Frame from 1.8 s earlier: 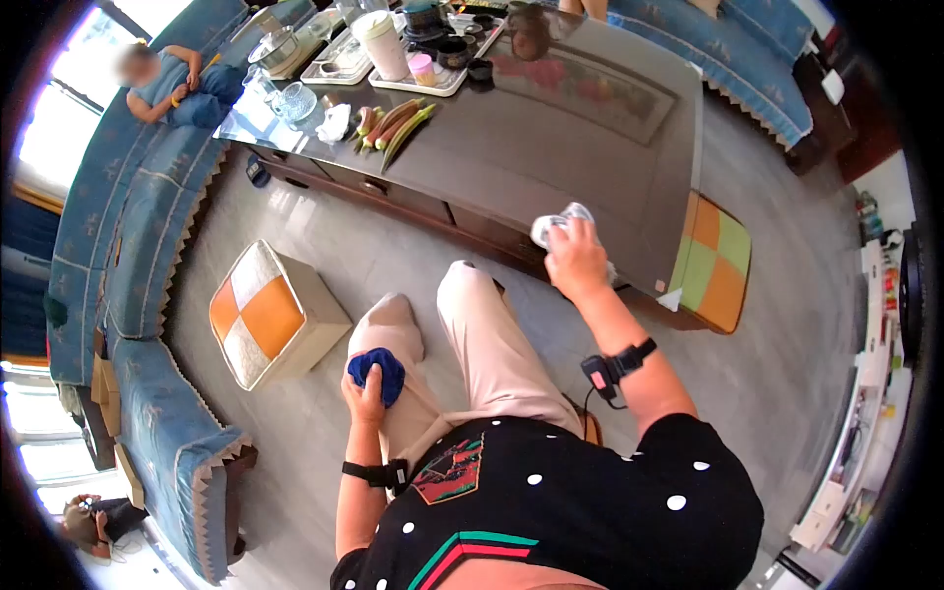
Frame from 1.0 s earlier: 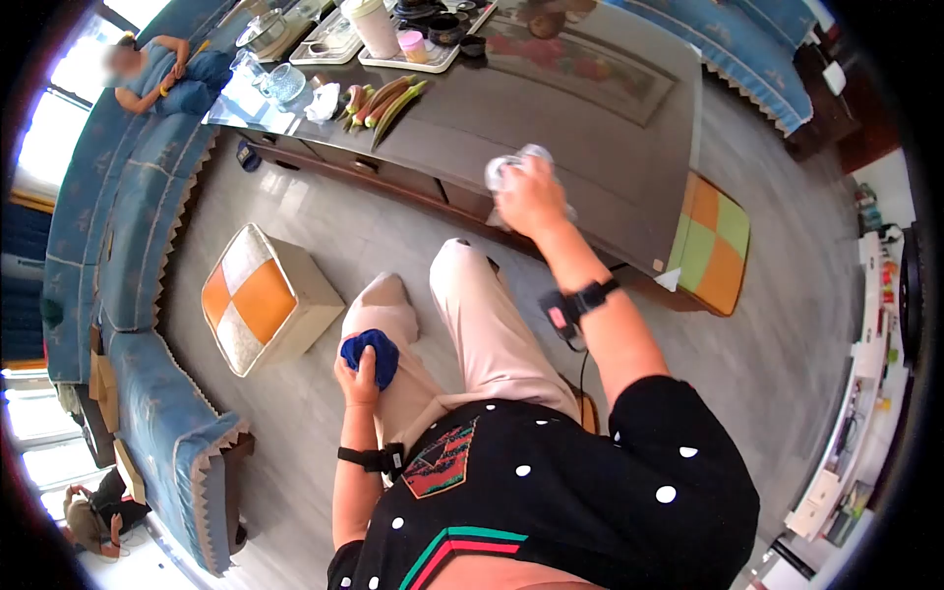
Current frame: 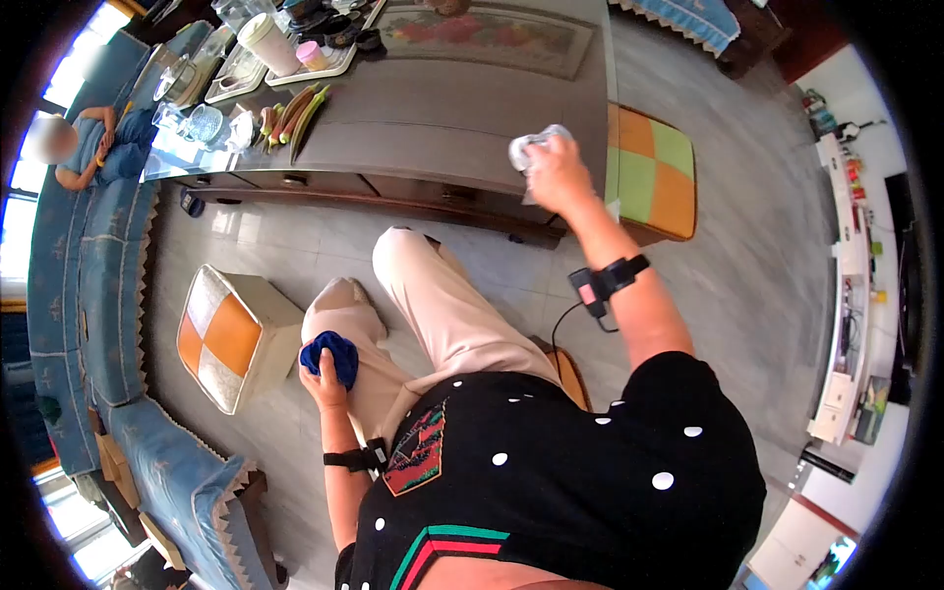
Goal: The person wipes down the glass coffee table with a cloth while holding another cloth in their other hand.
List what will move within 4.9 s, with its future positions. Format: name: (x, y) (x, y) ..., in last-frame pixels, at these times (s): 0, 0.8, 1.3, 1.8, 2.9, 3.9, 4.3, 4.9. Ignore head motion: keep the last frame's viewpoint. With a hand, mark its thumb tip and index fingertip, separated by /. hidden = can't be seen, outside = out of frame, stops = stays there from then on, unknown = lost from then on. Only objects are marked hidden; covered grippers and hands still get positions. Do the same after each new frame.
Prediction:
white-grey cloth: (538, 152) (579, 134) (555, 174) (415, 149) (510, 166) (481, 171) (493, 168) (347, 141)
right hand: (536, 168)/(531, 150) (559, 144)/(559, 124) (530, 192)/(520, 177) (373, 172)/(373, 168) (486, 182)/(482, 177) (468, 191)/(459, 177) (472, 190)/(466, 175) (311, 162)/(310, 157)

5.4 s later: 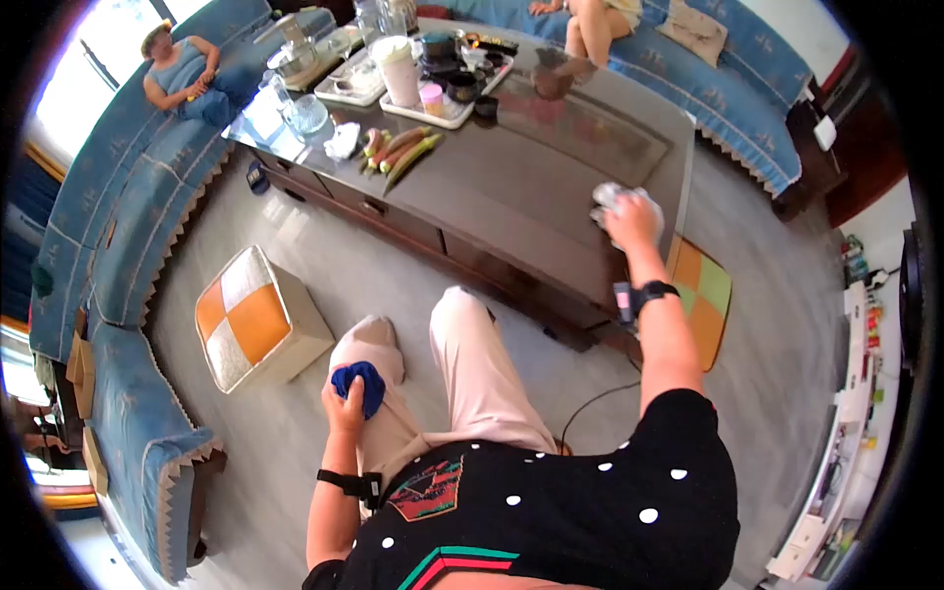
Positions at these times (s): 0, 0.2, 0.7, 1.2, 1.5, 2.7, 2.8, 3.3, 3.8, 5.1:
white-grey cloth: (624, 206) (658, 222) (525, 170) (648, 190) (636, 240) (635, 139) (660, 155) (676, 214) (634, 242) (550, 116)
left hand: (357, 379)/(353, 369) (356, 380)/(351, 371) (356, 380)/(348, 371) (359, 378)/(353, 368) (360, 377)/(355, 367) (370, 362)/(359, 357) (370, 363)/(360, 357) (373, 365)/(367, 357) (372, 363)/(365, 356) (355, 369)/(347, 364)
right hand: (609, 211)/(619, 200) (641, 228)/(647, 218) (501, 193)/(504, 165) (631, 189)/(640, 178) (614, 255)/(622, 232) (616, 139)/(625, 129) (643, 152)/(653, 144) (668, 225)/(676, 213) (608, 264)/(610, 238) (522, 121)/(527, 107)

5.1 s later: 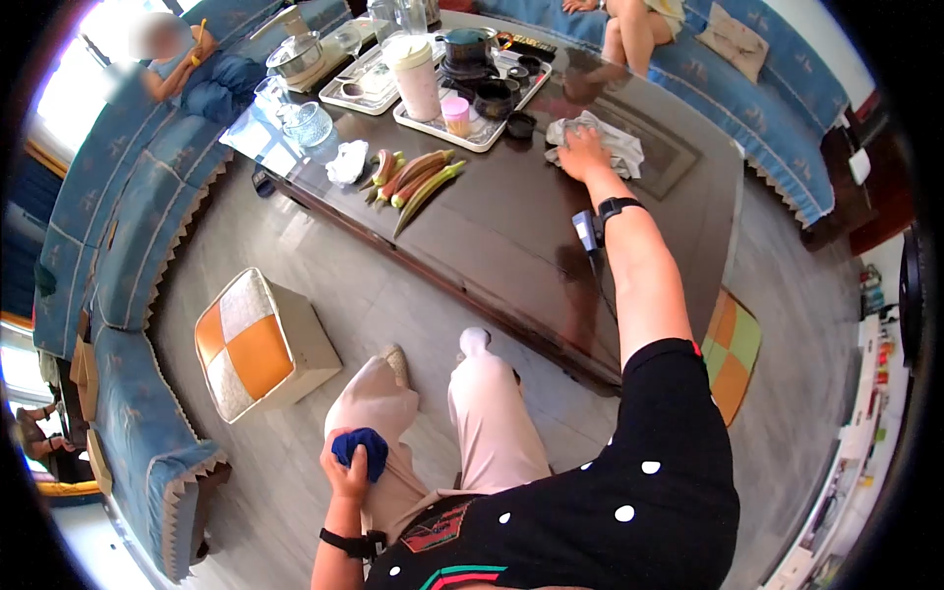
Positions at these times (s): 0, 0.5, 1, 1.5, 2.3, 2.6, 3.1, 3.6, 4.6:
white-grey cloth: (596, 143) (540, 186) (646, 305) (690, 236) (672, 299) (686, 255) (621, 340) (668, 256) (629, 314)
right hand: (563, 148)/(569, 129) (503, 214)/(501, 187) (617, 335)/(615, 306) (658, 232)/(667, 216) (652, 317)/(658, 291) (666, 257)/(672, 240) (605, 370)/(602, 343) (649, 261)/(655, 248) (631, 313)/(666, 263)

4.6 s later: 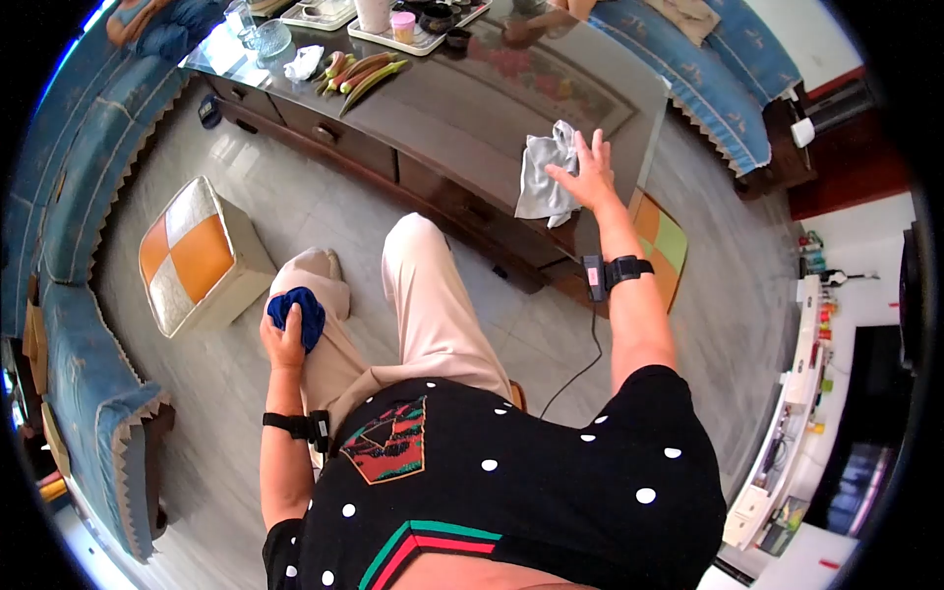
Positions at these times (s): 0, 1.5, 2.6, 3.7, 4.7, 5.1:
white-grey cloth: (549, 174) (545, 182) (575, 143) (480, 169) (557, 237) (460, 141)
right hand: (550, 170)/(581, 133) (555, 189)/(545, 175) (578, 139)/(574, 130) (474, 186)/(477, 170) (548, 253)/(553, 229) (456, 147)/(459, 133)

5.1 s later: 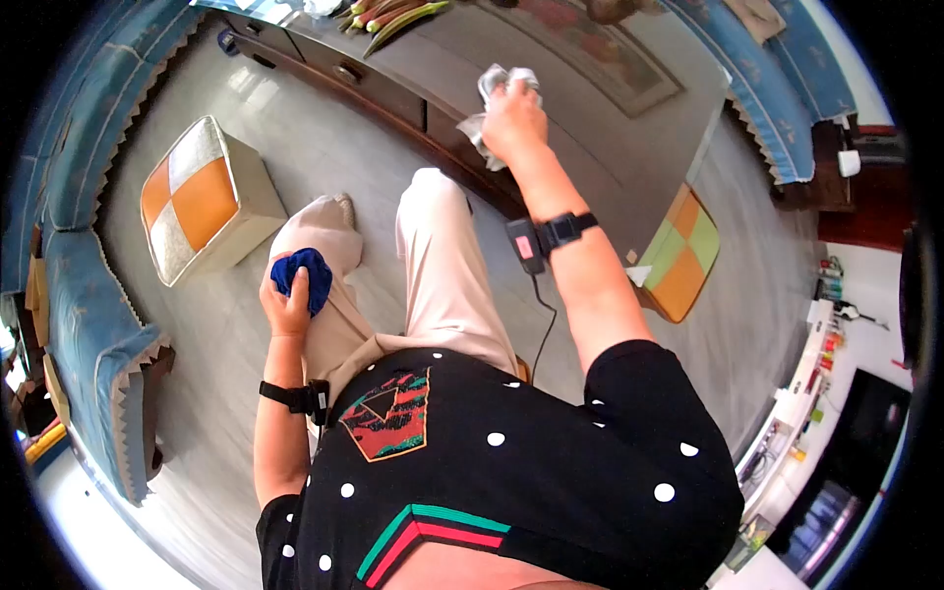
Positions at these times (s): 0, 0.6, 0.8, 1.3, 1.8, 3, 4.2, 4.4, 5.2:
white-grey cloth: (501, 100) (516, 133) (587, 192) (517, 124) (428, 150) (680, 148) (610, 182) (570, 132) (616, 189)
right hand: (496, 107)/(501, 91) (514, 163)/(514, 143) (578, 224)/(582, 201) (503, 156)/(509, 132) (437, 141)/(435, 117) (662, 161)/(671, 148) (609, 216)/(601, 196) (575, 162)/(560, 148) (606, 220)/(604, 198)

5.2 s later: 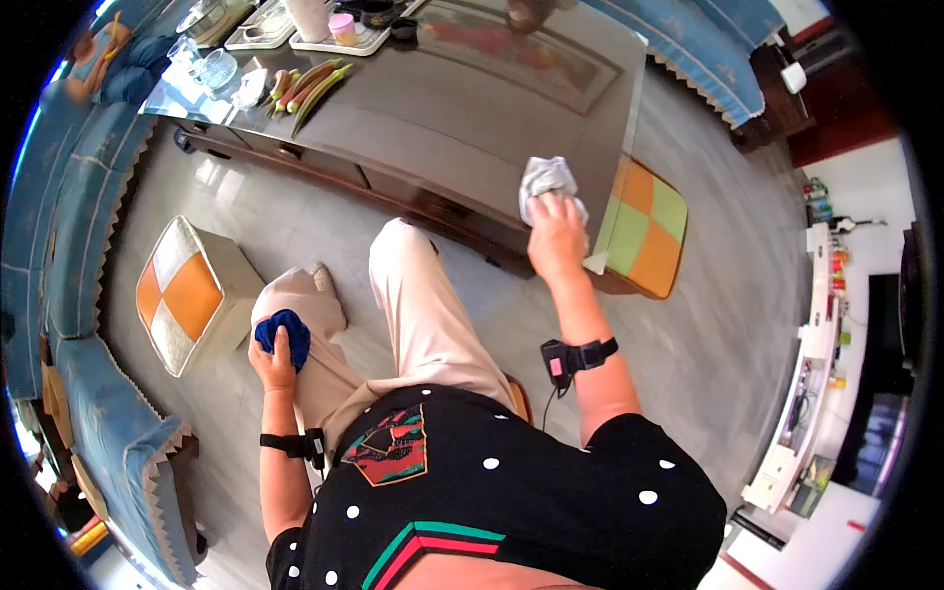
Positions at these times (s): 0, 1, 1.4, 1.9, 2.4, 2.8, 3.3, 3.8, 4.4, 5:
white-grey cloth: (549, 187) (571, 152) (537, 140) (551, 168) (551, 168) (551, 168) (551, 168) (535, 127) (576, 133) (592, 104)
dark blue cloth: (283, 338) (283, 339) (291, 329) (292, 337) (293, 328) (298, 299) (309, 319) (308, 326) (347, 312) (360, 430)
small wooden stool: (519, 401) (519, 401) (519, 401) (519, 401) (518, 408) (514, 346) hidden hidden hidden hidden
left hand: (281, 328)/(275, 319) (278, 330)/(271, 320) (288, 320)/(282, 311) (289, 325)/(285, 320) (292, 319)/(287, 312) (297, 293)/(293, 288) (302, 310)/(296, 304) (304, 314)/(296, 309) (344, 302)/(329, 296) (340, 422)/(348, 413)
right hand: (541, 220)/(534, 200) (562, 176)/(558, 159) (534, 167)/(524, 153) (525, 394)/(530, 386) (523, 413)/(529, 410) (522, 361)/(528, 363) (539, 331)/(540, 330) (545, 171)/(541, 141) (585, 163)/(577, 138) (613, 124)/(608, 104)

